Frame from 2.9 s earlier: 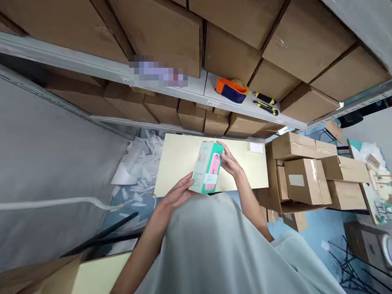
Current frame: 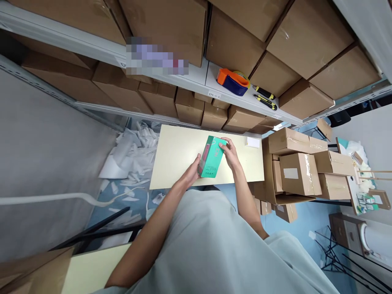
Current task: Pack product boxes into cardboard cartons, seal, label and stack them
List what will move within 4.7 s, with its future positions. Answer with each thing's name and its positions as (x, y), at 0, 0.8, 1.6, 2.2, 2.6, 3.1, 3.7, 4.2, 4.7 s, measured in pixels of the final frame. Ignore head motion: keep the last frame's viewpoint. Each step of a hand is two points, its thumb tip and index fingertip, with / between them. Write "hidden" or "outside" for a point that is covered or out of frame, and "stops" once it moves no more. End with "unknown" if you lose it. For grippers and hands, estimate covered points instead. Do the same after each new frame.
green product box with pink picture: (212, 158) (206, 165) (205, 161) (207, 161) (205, 159) (197, 169) (204, 153) (195, 161) (179, 157)
left hand: (204, 155)/(208, 161) (199, 176)/(202, 169) (200, 173)/(199, 167) (207, 171)/(202, 162) (206, 173)/(203, 160) (199, 164)/(194, 148) (189, 175)/(188, 155) (178, 163)/(181, 158) unknown

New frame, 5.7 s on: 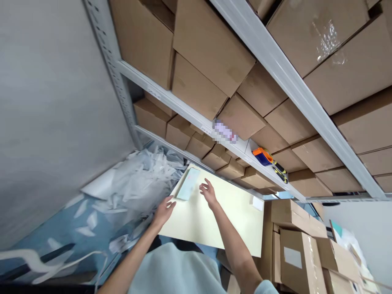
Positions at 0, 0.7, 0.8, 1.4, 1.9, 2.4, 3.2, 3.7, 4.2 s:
long brown cardboard carton: hidden hidden hidden hidden hidden hidden hidden outside (222, 219)
left hand: (177, 200)/(174, 198) outside outside unknown
right hand: (198, 186)/(203, 179) (186, 237)/(178, 217) (171, 261)/(159, 239) unknown

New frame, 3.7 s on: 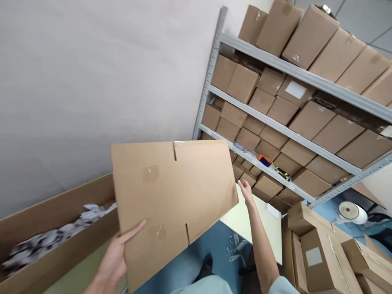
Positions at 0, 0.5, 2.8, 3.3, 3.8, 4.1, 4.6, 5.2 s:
long brown cardboard carton: (175, 200) (238, 194) (255, 190) (254, 197) (253, 195) (256, 196) (251, 204) (251, 200)
right hand: (237, 180)/(239, 179) (277, 203)/(277, 201) (287, 195)/(287, 203) (286, 196)/(289, 204) (285, 199)/(284, 202) (288, 200)/(286, 203) (273, 198)/(271, 199) (274, 194)/(277, 200)

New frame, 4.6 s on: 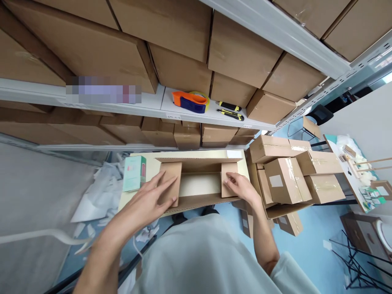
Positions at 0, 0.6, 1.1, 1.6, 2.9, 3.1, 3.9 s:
long brown cardboard carton: (201, 183) (200, 178) (199, 179) (198, 179) (200, 176) (198, 178) (180, 180)
left hand: (174, 194)/(174, 177) (171, 172)/(167, 165) (170, 175)/(166, 169) (170, 175)/(165, 171) (173, 174)/(166, 172) (168, 175)/(164, 171) (155, 175)/(159, 169)
right hand: (225, 180)/(223, 177) (226, 165)/(233, 167) (231, 167)/(233, 166) (231, 173)/(233, 169) (230, 172)/(229, 166) (230, 170)/(230, 164) (220, 168)/(223, 162)

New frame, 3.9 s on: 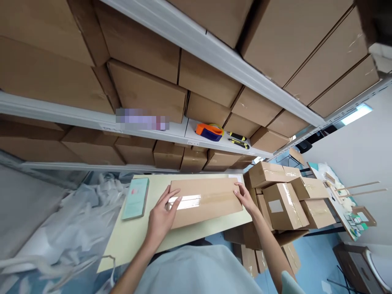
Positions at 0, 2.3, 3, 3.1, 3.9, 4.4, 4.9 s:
long brown cardboard carton: (205, 201) (192, 200) stops
orange and blue tape dispenser: (209, 132) (203, 133) (226, 166) (224, 173) (228, 189) (234, 196) (226, 207)
left hand: (179, 196)/(179, 191) (202, 150)/(204, 146) (219, 186)/(220, 179) (215, 191)/(210, 179) (197, 220)/(208, 212) (198, 235)/(218, 226) (189, 237)/(206, 228)
right hand: (235, 190)/(235, 185) (203, 141)/(202, 135) (224, 181)/(215, 173) (221, 187)/(215, 178) (233, 190)/(229, 196) (233, 197)/(233, 201) (224, 222)/(227, 216)

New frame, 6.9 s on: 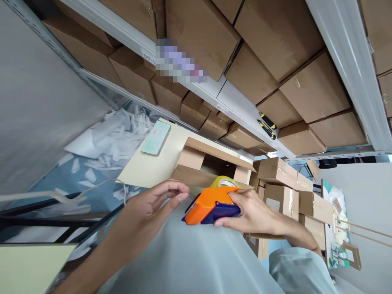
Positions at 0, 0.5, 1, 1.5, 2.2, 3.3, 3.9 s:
orange and blue tape dispenser: (213, 204) (236, 176) (245, 163) (219, 166) (205, 155) (189, 158) (220, 164)
left hand: (191, 191)/(187, 195) (150, 153)/(148, 150) (141, 151)/(144, 134) (166, 155)/(165, 149) (180, 157)/(177, 150) (194, 170)/(199, 156) (192, 167)/(195, 158)
right hand: (209, 229)/(233, 213) (234, 187)/(245, 187) (240, 171)/(253, 176) (208, 175)/(233, 179) (185, 164)/(218, 169) (160, 169)/(206, 175) (202, 171)/(229, 175)

